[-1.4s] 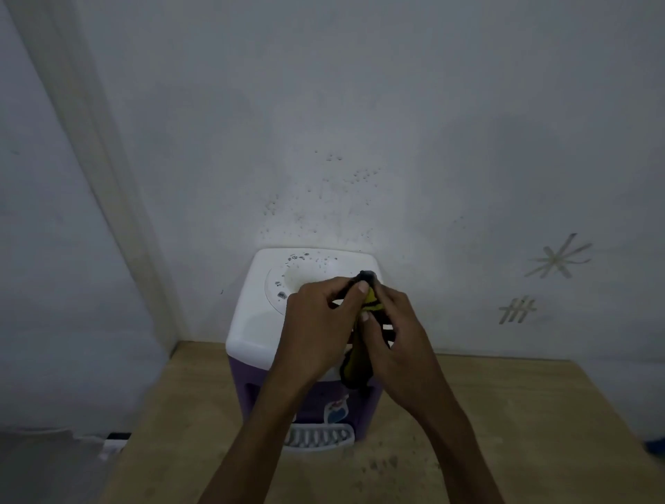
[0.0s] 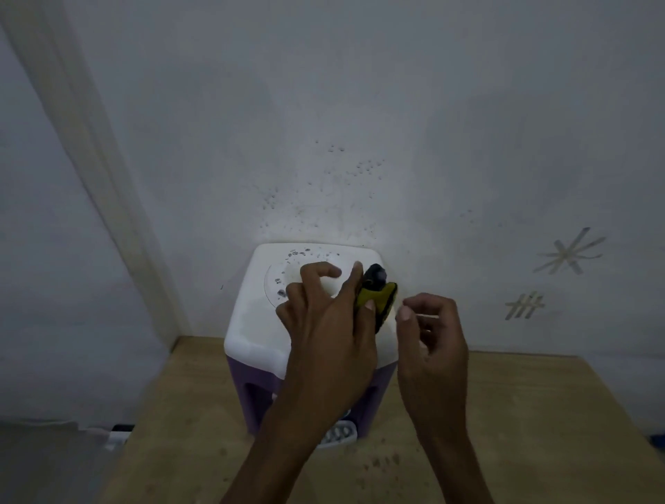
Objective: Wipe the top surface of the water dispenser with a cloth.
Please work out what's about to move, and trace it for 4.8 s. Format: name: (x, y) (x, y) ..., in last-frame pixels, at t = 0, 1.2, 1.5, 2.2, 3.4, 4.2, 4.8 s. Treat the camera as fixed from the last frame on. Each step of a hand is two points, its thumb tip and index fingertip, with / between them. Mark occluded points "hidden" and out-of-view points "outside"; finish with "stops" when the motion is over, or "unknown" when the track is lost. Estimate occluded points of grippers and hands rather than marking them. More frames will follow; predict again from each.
yellow and black cloth: (376, 295) (365, 293) (349, 289) (348, 292) (356, 297) (350, 302) (322, 293)
left hand: (363, 295)/(366, 268) (324, 313)/(317, 293) (328, 320)/(319, 299) (329, 321)/(319, 299) (329, 319)/(318, 295) (292, 304)/(299, 279) (286, 308)/(298, 285)
right hand: (405, 309)/(403, 303) (370, 310)/(364, 285) (362, 306)/(350, 288) (364, 306)/(350, 289) (369, 310)/(356, 293) (364, 316)/(351, 298) (335, 310)/(323, 292)

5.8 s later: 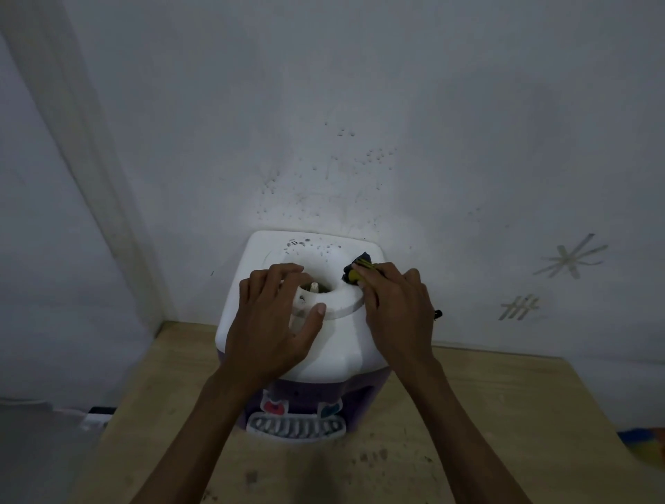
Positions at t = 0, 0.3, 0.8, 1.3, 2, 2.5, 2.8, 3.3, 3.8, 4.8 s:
yellow and black cloth: (357, 270) (355, 288) (358, 276) (355, 269) (344, 251) (331, 247) (325, 241) (308, 237) (283, 241) (275, 252)
left hand: (320, 309)/(311, 286) (347, 326)/(327, 286) (352, 319)/(321, 258) (263, 243)/(275, 240) (254, 247)/(271, 246) (257, 247)/(273, 249) (260, 247)/(275, 252) (253, 245)/(267, 256) stops
right hand: (371, 281)/(361, 265) (367, 304)/(360, 281) (370, 292)/(364, 272) (369, 283)/(359, 268) (357, 257)/(344, 245) (346, 253)/(332, 245) (337, 243)/(331, 239) (325, 232)/(321, 237) (293, 240)/(284, 239) (297, 255)/(278, 254)

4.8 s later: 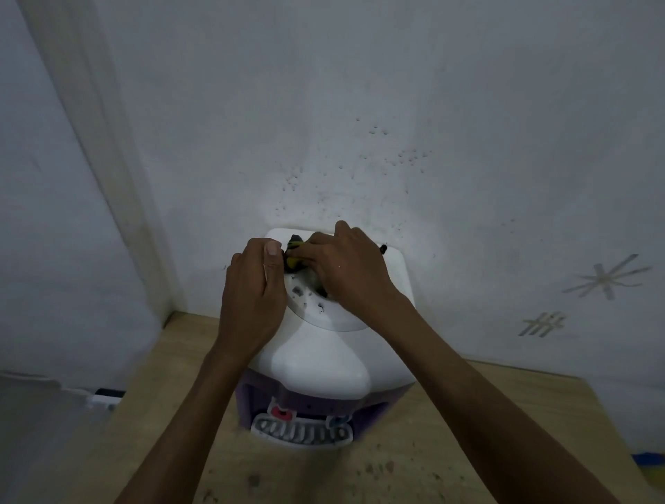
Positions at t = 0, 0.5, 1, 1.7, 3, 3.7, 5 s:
yellow and black cloth: (294, 254) (291, 256) (286, 262) (292, 287) (384, 273) (386, 283) (313, 306)
left hand: (269, 246)/(281, 257) (264, 244)/(278, 256) (255, 244)/(279, 254) (255, 243)/(281, 258) (262, 250)/(279, 255) stops
right hand: (317, 258)/(296, 256) (310, 258)/(290, 255) (308, 263)/(280, 263) (316, 291)/(295, 289) (399, 286)/(385, 271) (396, 302)/(387, 276) (314, 343)/(305, 317)

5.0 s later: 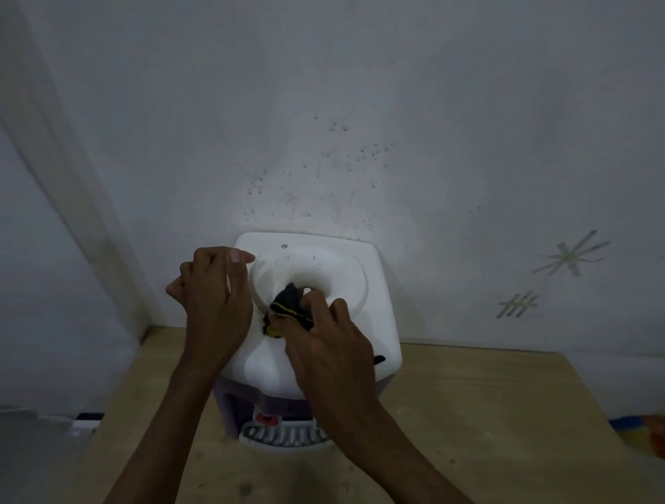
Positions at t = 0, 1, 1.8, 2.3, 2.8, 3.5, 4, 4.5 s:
yellow and black cloth: (287, 309) (280, 299) (325, 255) (323, 260) (323, 268) (285, 266) (296, 275) (278, 267)
right hand: (290, 345)/(279, 320) (285, 324)/(274, 305) (341, 266)/(322, 261) (347, 265)/(328, 262) (341, 262)/(327, 259) (299, 261)/(285, 263) (292, 273)/(288, 272) (270, 261)/(273, 264)

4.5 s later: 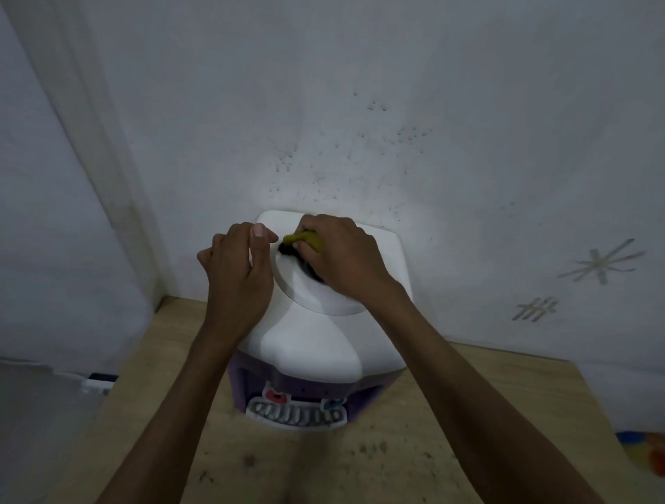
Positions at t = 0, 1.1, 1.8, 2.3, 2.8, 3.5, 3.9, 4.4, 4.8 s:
yellow and black cloth: (302, 247) (321, 286) (367, 281) (347, 275) (333, 222) (321, 243) (325, 265) (338, 265) (357, 272)
left hand: (253, 230)/(273, 239) (238, 229)/(263, 231) (242, 227)/(268, 235) (261, 230)/(276, 240) (263, 231)/(275, 240) (259, 231)/(274, 241) (260, 230)/(273, 242) stops
right hand: (295, 241)/(297, 244) (315, 292)/(311, 277) (323, 231)/(324, 236) (345, 265)/(339, 271) (338, 230)/(337, 221) (325, 237)/(328, 236) (316, 270)/(315, 268) (346, 258)/(346, 263) (320, 273)/(341, 273)

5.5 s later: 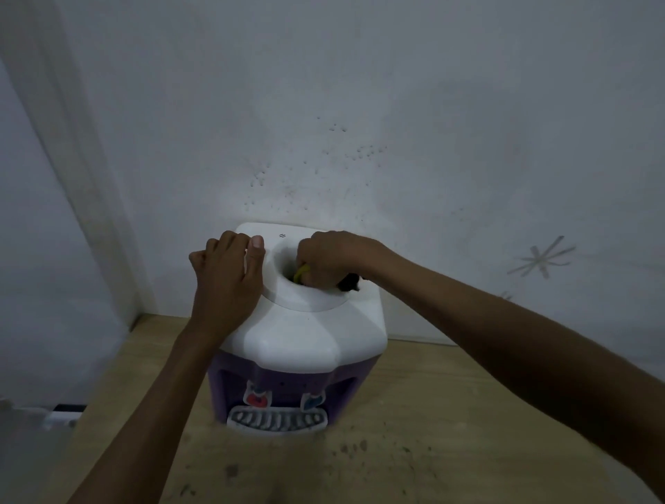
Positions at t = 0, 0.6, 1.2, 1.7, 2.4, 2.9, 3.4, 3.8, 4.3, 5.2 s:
yellow and black cloth: (324, 279) (315, 270) (329, 263) (344, 267) (318, 257) (251, 278) (314, 312) (375, 304) (380, 272) (353, 271)
left hand: (253, 242)/(256, 257) (253, 242)/(260, 258) (252, 242)/(259, 258) (251, 242)/(260, 258) (248, 241)/(259, 257) (211, 232)/(251, 242) (245, 239)/(268, 254) (252, 241)/(271, 258) (333, 254)/(341, 235) (286, 266)/(307, 231)
right hand: (308, 273)/(315, 276) (285, 257)/(303, 263) (326, 256)/(321, 260) (329, 260)/(331, 261) (298, 250)/(304, 256) (256, 286)/(259, 286) (320, 337)/(308, 306) (370, 301)/(360, 288) (375, 232)/(354, 250) (335, 255)/(333, 260)

